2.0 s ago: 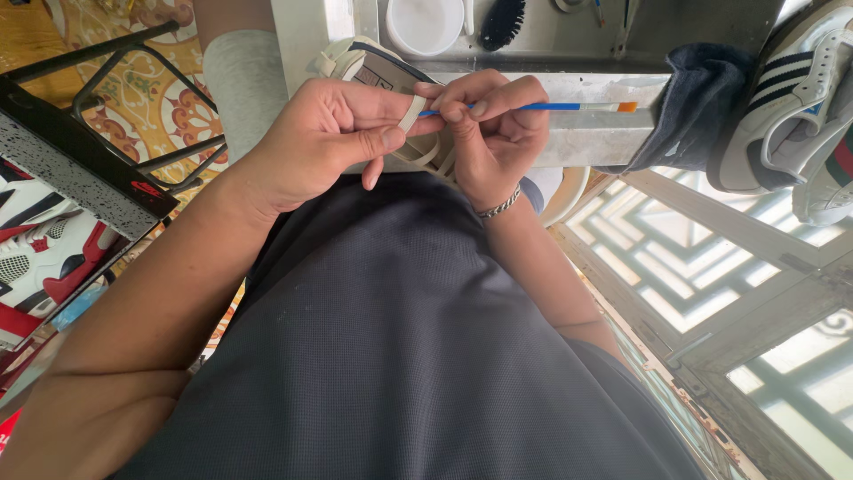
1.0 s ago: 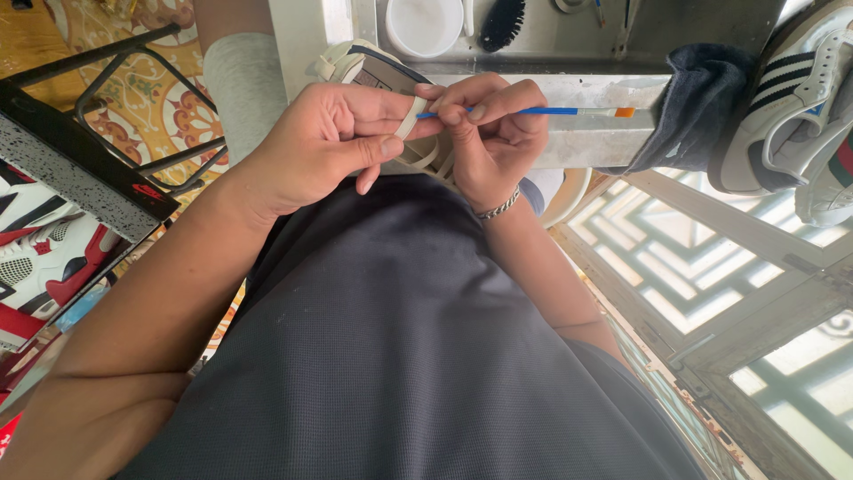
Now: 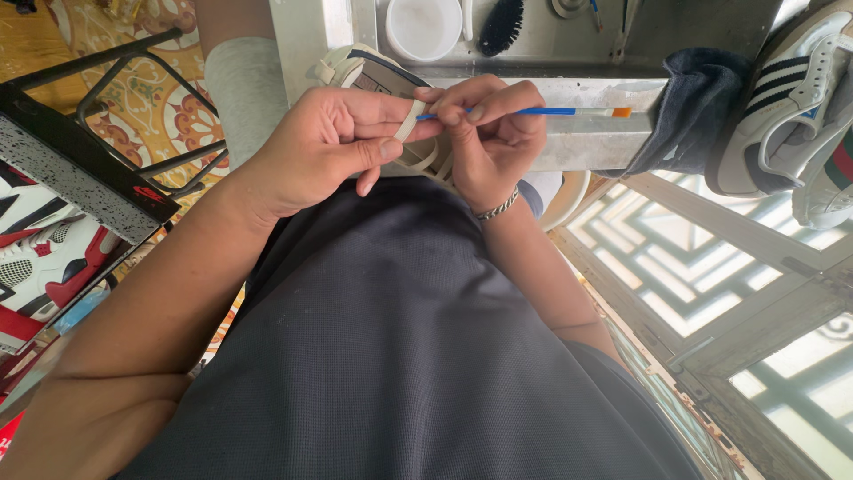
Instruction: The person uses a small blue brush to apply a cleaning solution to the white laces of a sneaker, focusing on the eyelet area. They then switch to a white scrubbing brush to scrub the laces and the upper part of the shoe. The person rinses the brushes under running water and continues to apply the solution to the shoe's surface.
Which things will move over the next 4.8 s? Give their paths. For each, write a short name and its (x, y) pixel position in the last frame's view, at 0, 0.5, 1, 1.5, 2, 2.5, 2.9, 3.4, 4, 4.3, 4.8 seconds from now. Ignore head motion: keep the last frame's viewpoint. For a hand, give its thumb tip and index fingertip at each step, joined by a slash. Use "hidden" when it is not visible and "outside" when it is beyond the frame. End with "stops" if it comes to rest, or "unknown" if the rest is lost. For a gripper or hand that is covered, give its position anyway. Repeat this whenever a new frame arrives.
small blue paintbrush: (526, 112) (526, 113) (593, 111) (587, 111) (586, 123) (575, 132) (574, 139) (610, 148) (566, 170) (563, 165) (602, 134)
cream strappy sneaker with black stripe: (407, 115) (407, 114) (420, 126) (422, 128) (432, 119) (426, 108) (425, 108) (425, 113) (427, 117) (423, 117) (441, 109)
left hand: (397, 142)/(427, 119) (400, 144)/(427, 126) (402, 135)/(434, 98) (397, 138)/(411, 126) (429, 165)/(425, 161) (433, 141)/(408, 98) (424, 147)/(413, 135) (425, 137)/(442, 114) (455, 170)/(441, 150) (466, 167)/(438, 142) (480, 148)/(470, 116)
right hand: (450, 108)/(480, 111) (451, 108)/(478, 109) (524, 112)/(549, 115) (522, 118)/(546, 121) (531, 122)/(555, 126) (522, 133)/(544, 131) (527, 133)/(547, 133) (587, 120)/(596, 131) (505, 153)/(529, 161) (500, 153)/(523, 160) (535, 115)/(557, 130)

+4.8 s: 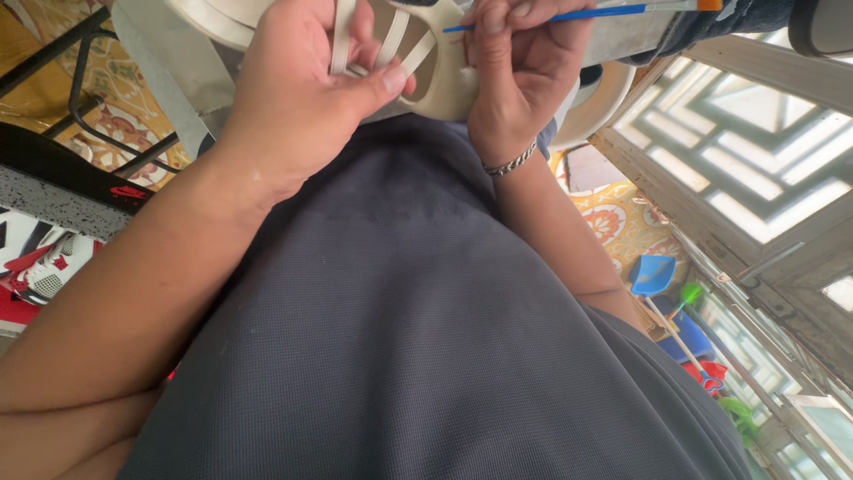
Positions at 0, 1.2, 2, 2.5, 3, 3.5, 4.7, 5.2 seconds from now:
small blue paintbrush: (582, 15) (604, 33) (709, 48) outside outside outside outside outside
cream strappy sneaker with black stripe: (339, 27) (340, 12) outside outside outside outside outside outside
left hand: (407, 72)/(381, 29) (417, 52)/(424, 54) (441, 29)/(438, 23) (436, 10)/(449, 8) (415, 30)/(435, 3) (415, 28)/outside (413, 28)/outside (409, 23)/outside
right hand: (485, 9)/(518, 24) (513, 8)/(550, 23) (664, 5)/(661, 32) outside outside outside outside outside

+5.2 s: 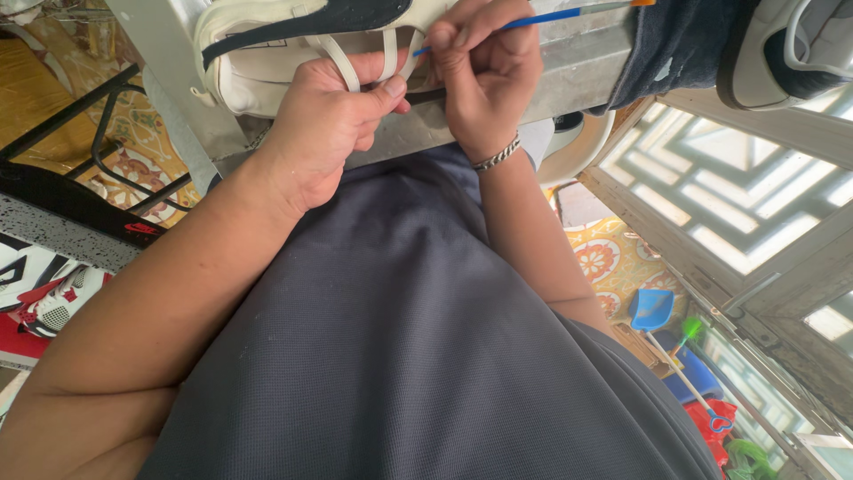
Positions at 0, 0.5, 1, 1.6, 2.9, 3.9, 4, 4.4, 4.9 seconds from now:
small blue paintbrush: (534, 20) (535, 24) (534, 23) (537, 28) (547, 17) (428, 41) (430, 40) (433, 42) (430, 47)
cream strappy sneaker with black stripe: (333, 37) (335, 37) (331, 34) (332, 36) (327, 36) (313, 45) stops
left hand: (399, 81)/(417, 59) (401, 85)/(417, 59) (399, 84)/(414, 56) (400, 86)/(417, 54) (396, 80)/(408, 54) (392, 74)/(394, 67) (393, 70)/(389, 57) (395, 75)/(398, 63) (396, 87)/(400, 69)
right hand: (443, 31)/(475, 35) (443, 33)/(475, 36) (441, 30)/(472, 37) (439, 32)/(474, 42) (461, 22)/(489, 38) (452, 20)/(472, 11) (451, 17)/(470, 10) (456, 20)/(479, 8) (452, 22)/(472, 13)

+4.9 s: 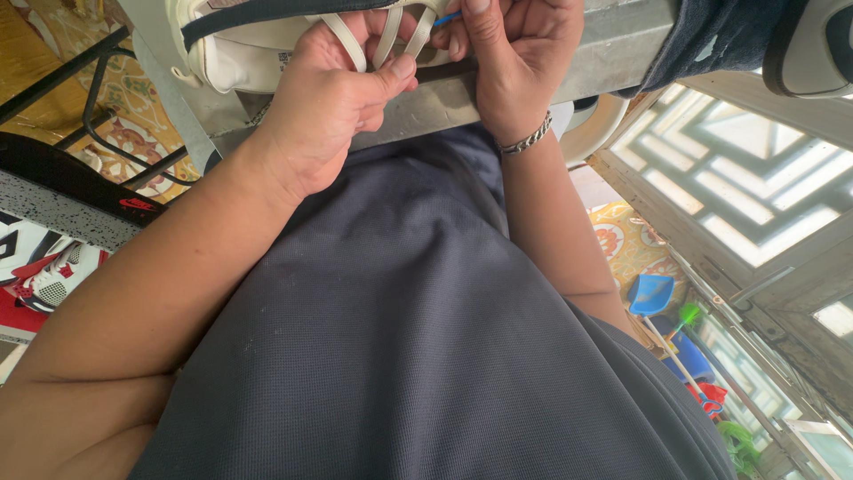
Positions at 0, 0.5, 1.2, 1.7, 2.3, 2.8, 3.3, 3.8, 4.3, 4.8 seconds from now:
small blue paintbrush: (448, 19) (440, 29) (449, 21) (444, 24) (441, 26) (438, 25) outside outside stops
right hand: outside (462, 2)/outside outside (468, 0)/outside (466, 4)/outside (464, 6)/outside (466, 1)/outside stops

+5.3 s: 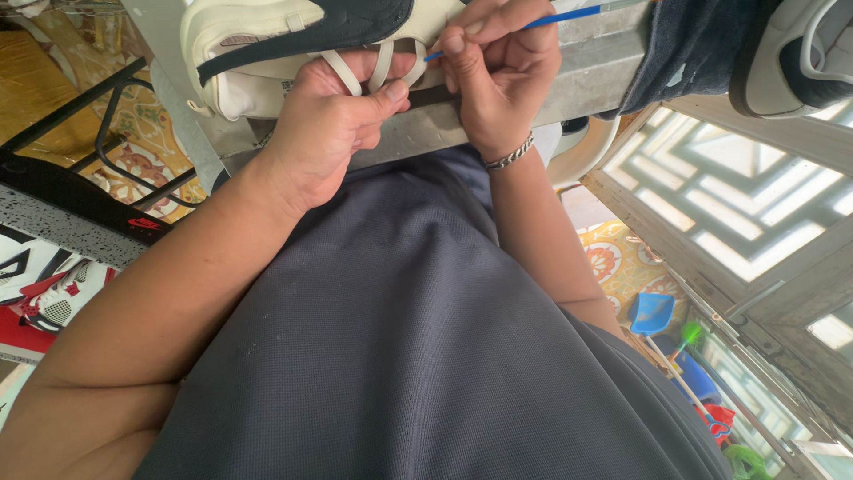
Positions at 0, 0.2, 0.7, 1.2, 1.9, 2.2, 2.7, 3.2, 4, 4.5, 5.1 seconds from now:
right hand: (450, 34)/(480, 32) (449, 33)/(481, 33) (447, 30)/(481, 31) (446, 37)/(479, 33) (441, 37)/(476, 36) (467, 21)/(500, 22) (452, 33)/(485, 35) (449, 35)/(479, 38) (456, 32)/(486, 34) (449, 35)/(477, 35) (447, 39)/(478, 39)

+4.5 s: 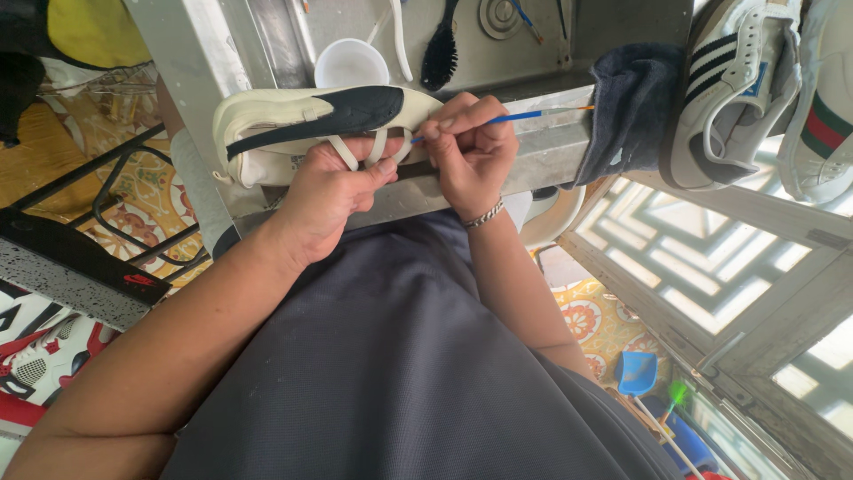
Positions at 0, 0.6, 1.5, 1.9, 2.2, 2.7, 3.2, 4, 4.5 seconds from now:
small blue paintbrush: (504, 119) (502, 122) (498, 125) (498, 126) (500, 126) (499, 121) (541, 84) (528, 90) (520, 93)
cream strappy sneaker with black stripe: (335, 131) (335, 132) (335, 133) (333, 134) (332, 134) (331, 132) (272, 152) (227, 151) (270, 173)
left hand: (390, 164)/(403, 148) (391, 166)/(404, 150) (392, 165)/(403, 150) (391, 167)/(402, 151) (389, 167)/(402, 150) (390, 164)/(401, 149) (312, 188)/(331, 161) (260, 198)/(258, 154) (295, 197)/(313, 167)
right hand: (430, 125)/(452, 126) (428, 129)/(453, 129) (421, 134)/(447, 135) (420, 135)/(446, 135) (431, 135)/(451, 135) (426, 129)/(450, 131) (479, 77)/(498, 73) (364, 86)/(366, 86) (485, 80)/(469, 75)

